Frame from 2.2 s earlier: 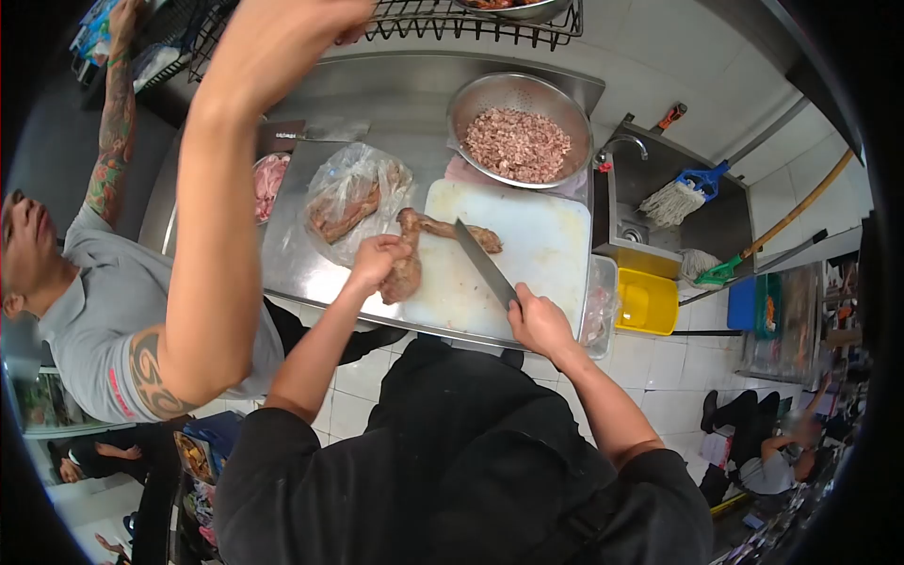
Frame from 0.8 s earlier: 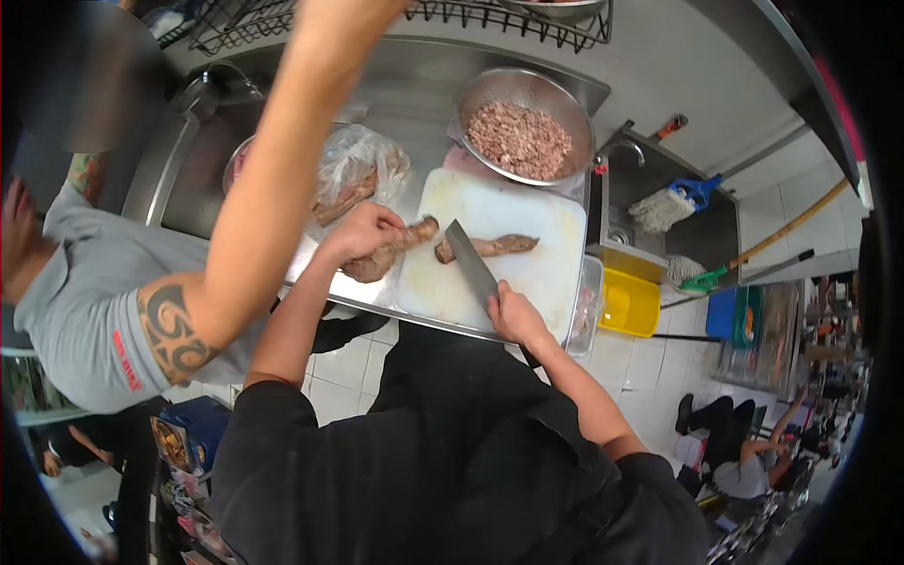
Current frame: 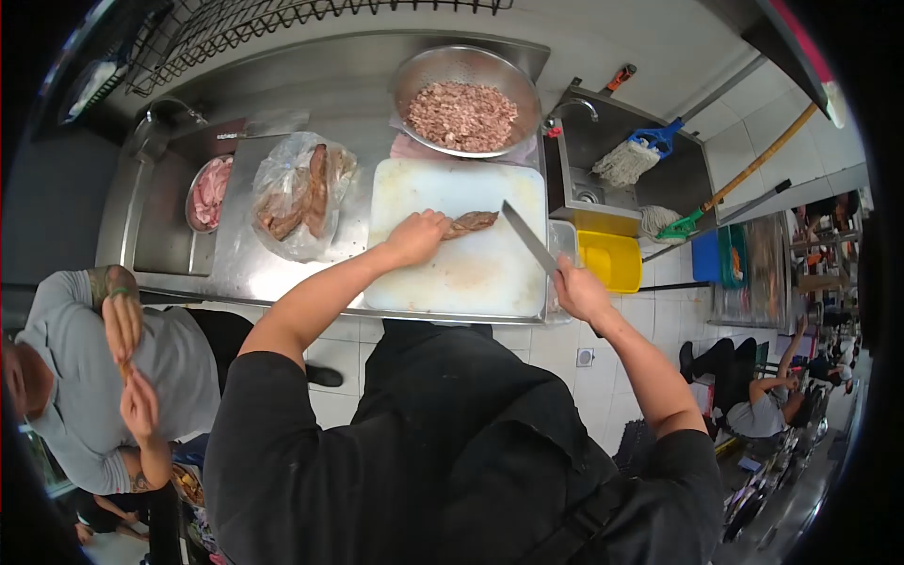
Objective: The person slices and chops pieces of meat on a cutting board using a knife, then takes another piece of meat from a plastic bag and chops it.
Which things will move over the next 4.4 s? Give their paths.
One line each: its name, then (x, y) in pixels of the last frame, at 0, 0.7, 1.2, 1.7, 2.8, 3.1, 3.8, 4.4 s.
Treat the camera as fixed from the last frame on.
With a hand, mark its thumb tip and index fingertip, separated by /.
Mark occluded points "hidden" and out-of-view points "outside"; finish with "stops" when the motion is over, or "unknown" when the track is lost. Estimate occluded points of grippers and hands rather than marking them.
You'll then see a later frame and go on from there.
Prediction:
kitchen knife: (534, 244) (479, 265) (456, 241) (455, 242) (468, 250) (476, 268) stops
long narrow piece of meat: (455, 226) (475, 213) (479, 202) (483, 196) (485, 222) (478, 218) (458, 207) (463, 207)
left hand: (434, 238)/(443, 223) (456, 258)/(455, 249) (449, 265)/(456, 251) (448, 265)/(456, 252) (449, 264)/(455, 254) (447, 267)/(452, 256) stops
right hand: (556, 273)/(560, 268) (504, 293)/(505, 284) (489, 275)/(490, 270) (488, 279)/(488, 275) (499, 284)/(498, 275) (515, 312)/(513, 307) (505, 303)/(505, 298) (510, 306)/(508, 301)

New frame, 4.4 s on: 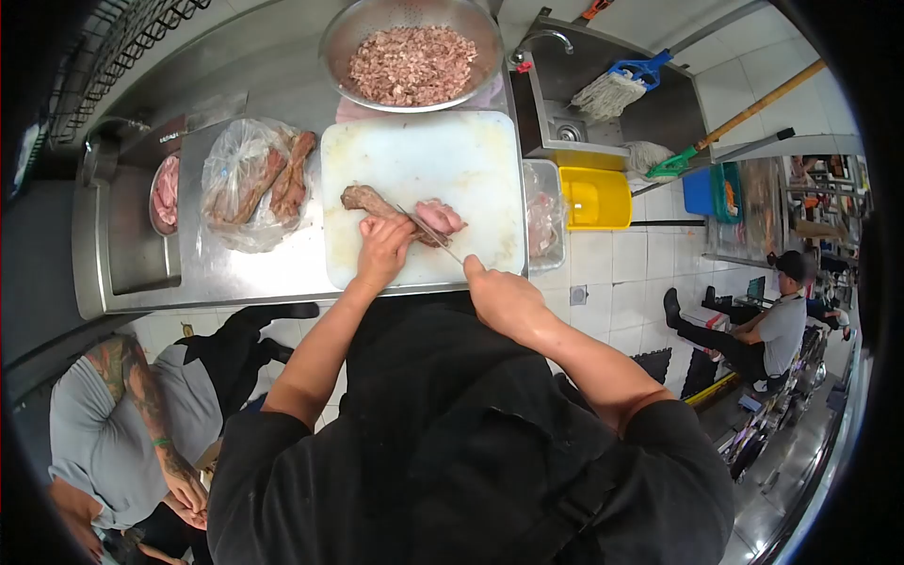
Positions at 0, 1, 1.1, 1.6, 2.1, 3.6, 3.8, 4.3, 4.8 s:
kitchen knife: (435, 237) (421, 217) (427, 218) (409, 217) (411, 212) (422, 232) (389, 200) (405, 214) (392, 202)
left hand: (408, 234)/(410, 223) (404, 227)/(406, 218) (402, 227)/(406, 218) (399, 227)/(406, 218) (395, 224)/(403, 216) (391, 220)/(393, 211) stops
right hand: (483, 282)/(481, 275) (460, 251)/(459, 232) (462, 260)/(462, 240) (459, 260)/(453, 247) (450, 240)/(448, 227) (467, 270)/(462, 255) (428, 235)/(422, 219) (444, 249)/(444, 239) (426, 240)/(427, 227)

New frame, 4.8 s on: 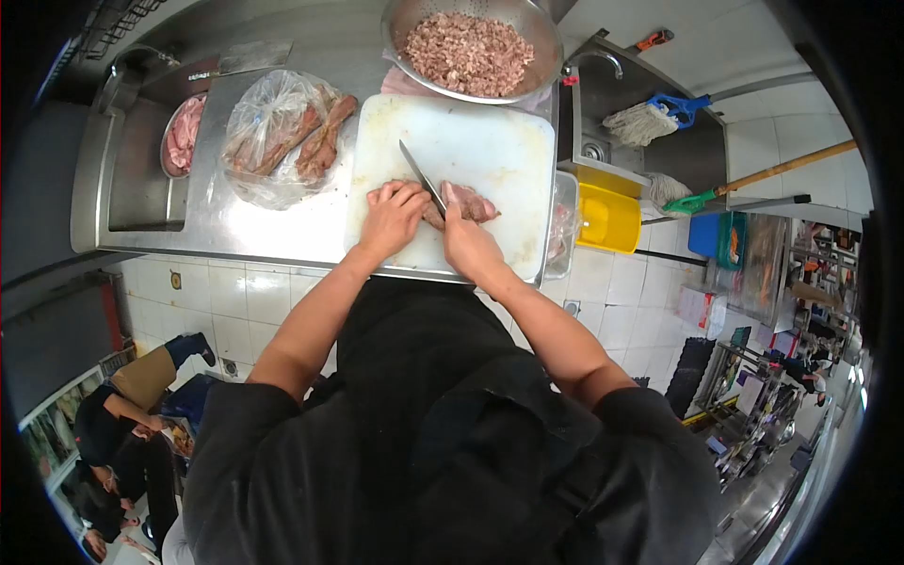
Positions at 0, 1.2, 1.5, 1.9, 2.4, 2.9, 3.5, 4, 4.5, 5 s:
kitchen knife: (427, 184) (433, 187) (449, 217) (428, 183) (419, 183) (434, 204) (425, 205) (423, 190) (408, 184) (406, 180)
long narrow piece of meat: (429, 206) (432, 207) (440, 205) (436, 198) (441, 191) (442, 198) (443, 195) (440, 190) stops
right hand: (454, 228)/(456, 215) (466, 230)/(464, 199) (490, 268)/(486, 253) (465, 219)/(462, 196) (458, 215)/(457, 203) (480, 246)/(477, 231) (471, 240)/(467, 227) (456, 226)/(460, 213) (444, 222)/(443, 207) (446, 217)/(444, 200)

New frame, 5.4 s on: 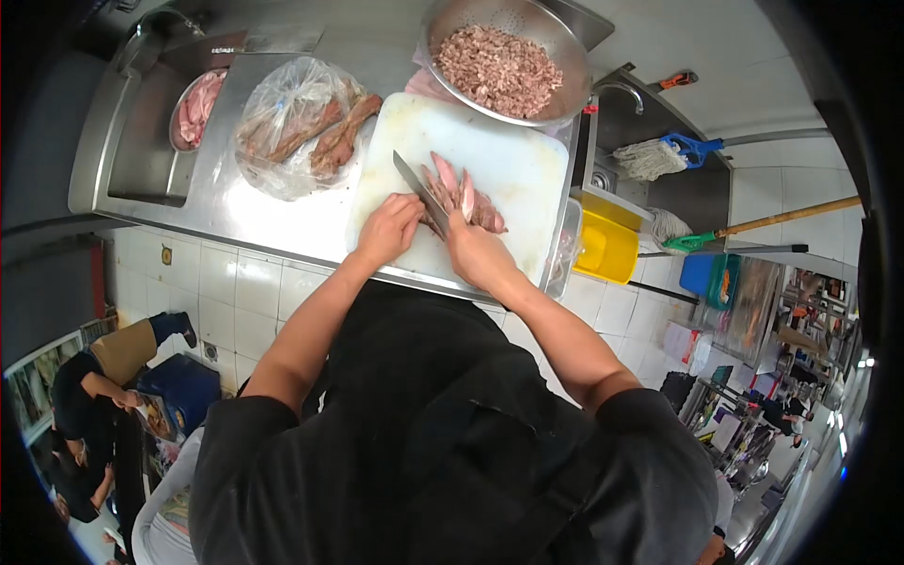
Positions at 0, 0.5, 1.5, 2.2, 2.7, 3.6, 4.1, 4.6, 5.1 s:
kitchen knife: (425, 195) (420, 200) (483, 206) (522, 218) (536, 227) (517, 230) (525, 232) (519, 228) (518, 228)
long narrow piece of meat: (453, 198) (451, 199) (454, 212) (474, 222) (467, 220) (478, 228) (472, 219) (466, 223) (464, 222)
left hand: (415, 213)/(421, 204) (409, 214)/(416, 208) (434, 204)/(433, 174) (481, 215)/(486, 177) (472, 198)/(481, 191) (489, 218)/(492, 184) (488, 248)/(504, 220) (451, 177)/(469, 171) (459, 181)/(466, 176)
right hand: (454, 233)/(459, 221) (454, 238)/(457, 224) (492, 249)/(504, 244) (518, 260)/(528, 259) (531, 260)/(541, 257) (524, 271)/(530, 268) stops

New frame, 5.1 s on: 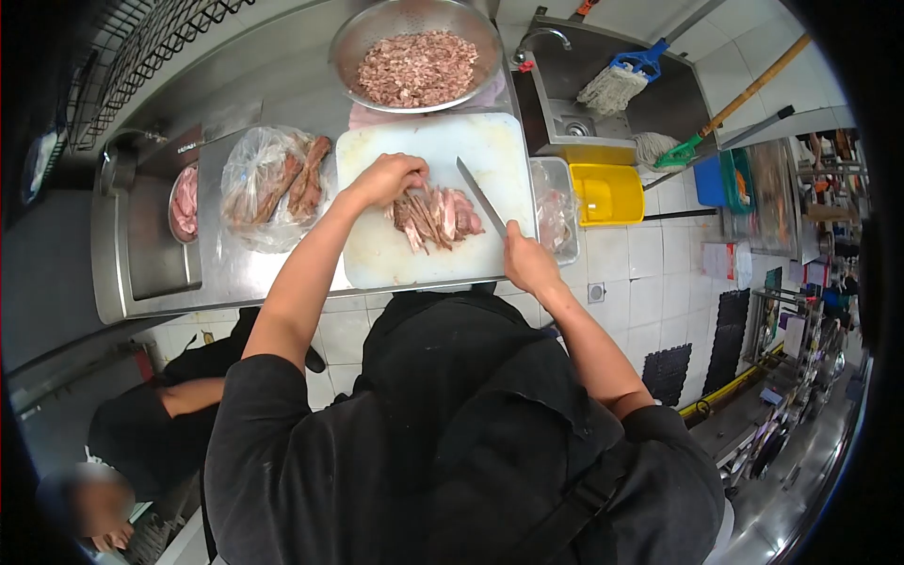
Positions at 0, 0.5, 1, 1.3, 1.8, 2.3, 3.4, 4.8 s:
kitchen knife: (484, 201) (483, 200) (484, 199) (481, 205) (469, 208) (454, 191) (448, 199) (439, 192)
left hand: (415, 180)/(420, 173) (432, 200)/(442, 189) (458, 225)/(454, 190) (440, 203)/(435, 172) (458, 215)/(460, 205) (458, 212)/(458, 202) (446, 216)/(446, 208) (436, 220)/(439, 211)
right hand: (510, 240)/(514, 234) (506, 239)/(513, 234) (505, 238)/(512, 235) (506, 244)/(511, 239) (501, 253)/(503, 246) (488, 228)/(488, 223) (485, 238)/(484, 231) (472, 231)/(474, 210)

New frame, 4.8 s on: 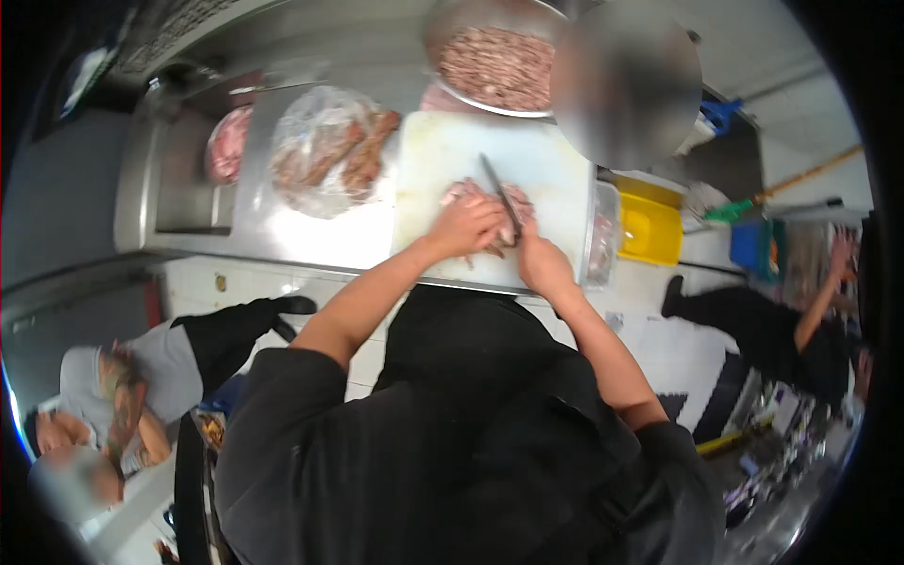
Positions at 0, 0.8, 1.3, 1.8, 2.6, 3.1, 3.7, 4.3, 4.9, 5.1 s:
kitchen knife: (503, 198) (508, 216) (502, 204) (504, 202) (504, 216) (496, 212) (491, 203) (494, 219) (482, 218) (469, 193)
left hand: (494, 225)/(499, 217) (496, 221)/(498, 214) (491, 218)/(494, 210) (484, 213)/(486, 207) (483, 219)/(489, 210) (483, 220)/(488, 211) (477, 217)/(481, 210) (476, 215)/(481, 208) (467, 217)/(471, 209) (467, 217)/(469, 209)
right hand: (527, 245)/(532, 224) (528, 268)/(533, 255) (529, 252)/(530, 239) (523, 245)/(527, 236) (532, 268)/(532, 260) (527, 258)/(527, 251) (521, 252)/(522, 236) (518, 262)/(519, 249) (509, 267)/(511, 253) (490, 240)/(494, 232)

